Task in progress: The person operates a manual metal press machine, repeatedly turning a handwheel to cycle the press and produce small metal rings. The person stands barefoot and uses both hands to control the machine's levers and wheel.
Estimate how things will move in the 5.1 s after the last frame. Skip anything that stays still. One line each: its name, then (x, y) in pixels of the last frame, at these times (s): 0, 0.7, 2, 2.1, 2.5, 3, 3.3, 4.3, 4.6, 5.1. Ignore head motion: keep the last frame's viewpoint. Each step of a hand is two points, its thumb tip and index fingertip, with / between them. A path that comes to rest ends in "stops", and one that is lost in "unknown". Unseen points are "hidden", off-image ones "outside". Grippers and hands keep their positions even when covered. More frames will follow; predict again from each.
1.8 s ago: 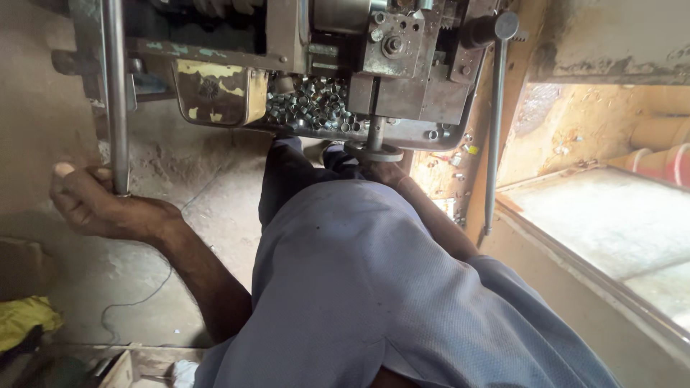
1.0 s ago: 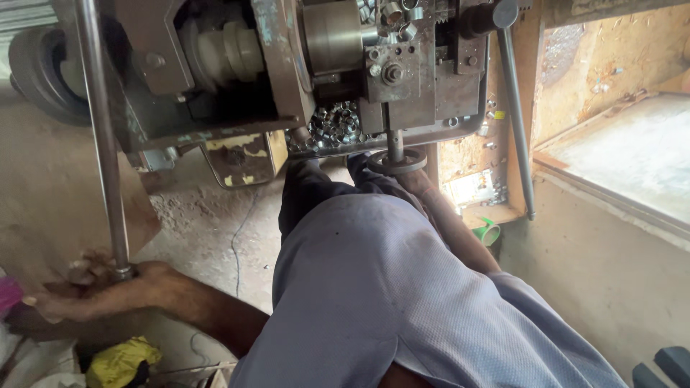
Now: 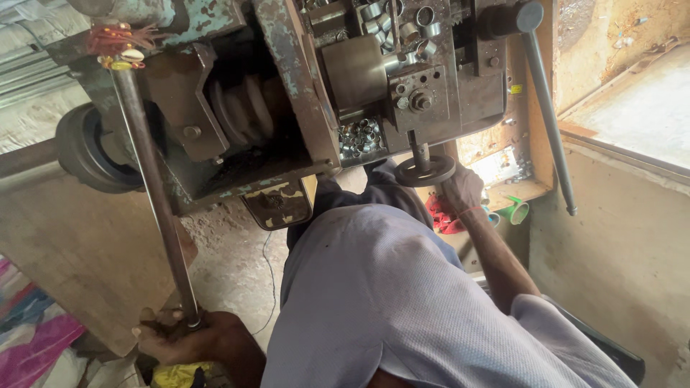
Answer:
long steel lever with red thread and shells: (155, 189) (129, 188) (126, 192) (125, 192) (121, 190) (123, 188) (125, 190) (130, 192) (128, 193) (134, 190)
left hand: (173, 306)/(143, 319) (80, 351)/(90, 325) (73, 340)/(85, 320) (73, 339)/(82, 320) (71, 335)/(92, 326) (70, 339)/(87, 324) (70, 343)/(82, 323) (70, 345)/(81, 324) (67, 345)/(74, 321) (73, 343)/(84, 317)
right hand: (439, 167)/(436, 160) (386, 190)/(385, 193) (463, 171)/(433, 187) (464, 169)/(436, 188) (470, 159)/(444, 184) (471, 159)/(437, 174) (398, 182)/(398, 184) (409, 200)/(401, 192) (400, 182)/(399, 176) (472, 160)/(442, 173)

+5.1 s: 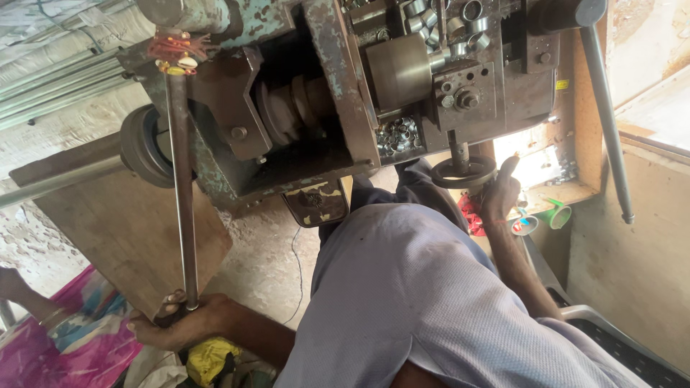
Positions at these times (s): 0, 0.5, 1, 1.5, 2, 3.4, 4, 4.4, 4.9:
left hand: (132, 328)/(141, 303) (132, 330)/(140, 304) (132, 329)/(145, 307) (147, 330)/(150, 311) (131, 326)/(139, 303) stops
right hand: (517, 158)/(482, 171) (501, 156)/(478, 160) (471, 189)/(470, 190) (452, 172)/(449, 159) (435, 187)/(434, 185) (465, 195)/(461, 194) (442, 192)/(440, 182) (450, 188)/(450, 180) (525, 152)/(493, 179)

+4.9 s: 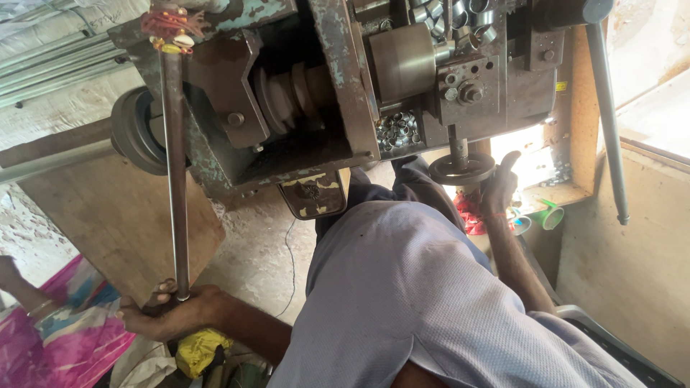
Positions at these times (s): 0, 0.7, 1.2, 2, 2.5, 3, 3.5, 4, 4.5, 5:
left hand: (121, 317)/(128, 294) (120, 317)/(126, 298) (149, 315)/(143, 299) (123, 318)/(131, 296) (123, 319)/(131, 297) (122, 316)/(126, 292) (138, 320)/(139, 295) (120, 314)/(129, 294) stops
right hand: (520, 152)/(488, 177) (472, 179)/(466, 174) (454, 171)/(450, 159) (509, 160)/(478, 167) (519, 151)/(486, 176) (480, 171)/(471, 167) (457, 174)/(458, 166) (439, 171)/(437, 167) (517, 152)/(484, 178) (452, 181)/(449, 177)

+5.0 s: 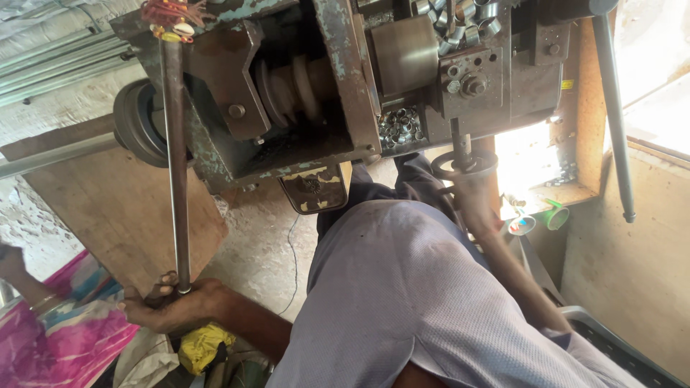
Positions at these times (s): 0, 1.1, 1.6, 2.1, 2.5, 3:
right hand: (456, 179)/(453, 174) (478, 171)/(472, 160) (515, 151)/(479, 158) (513, 153)/(484, 176) (464, 166)/(462, 168) (460, 165)/(461, 162)

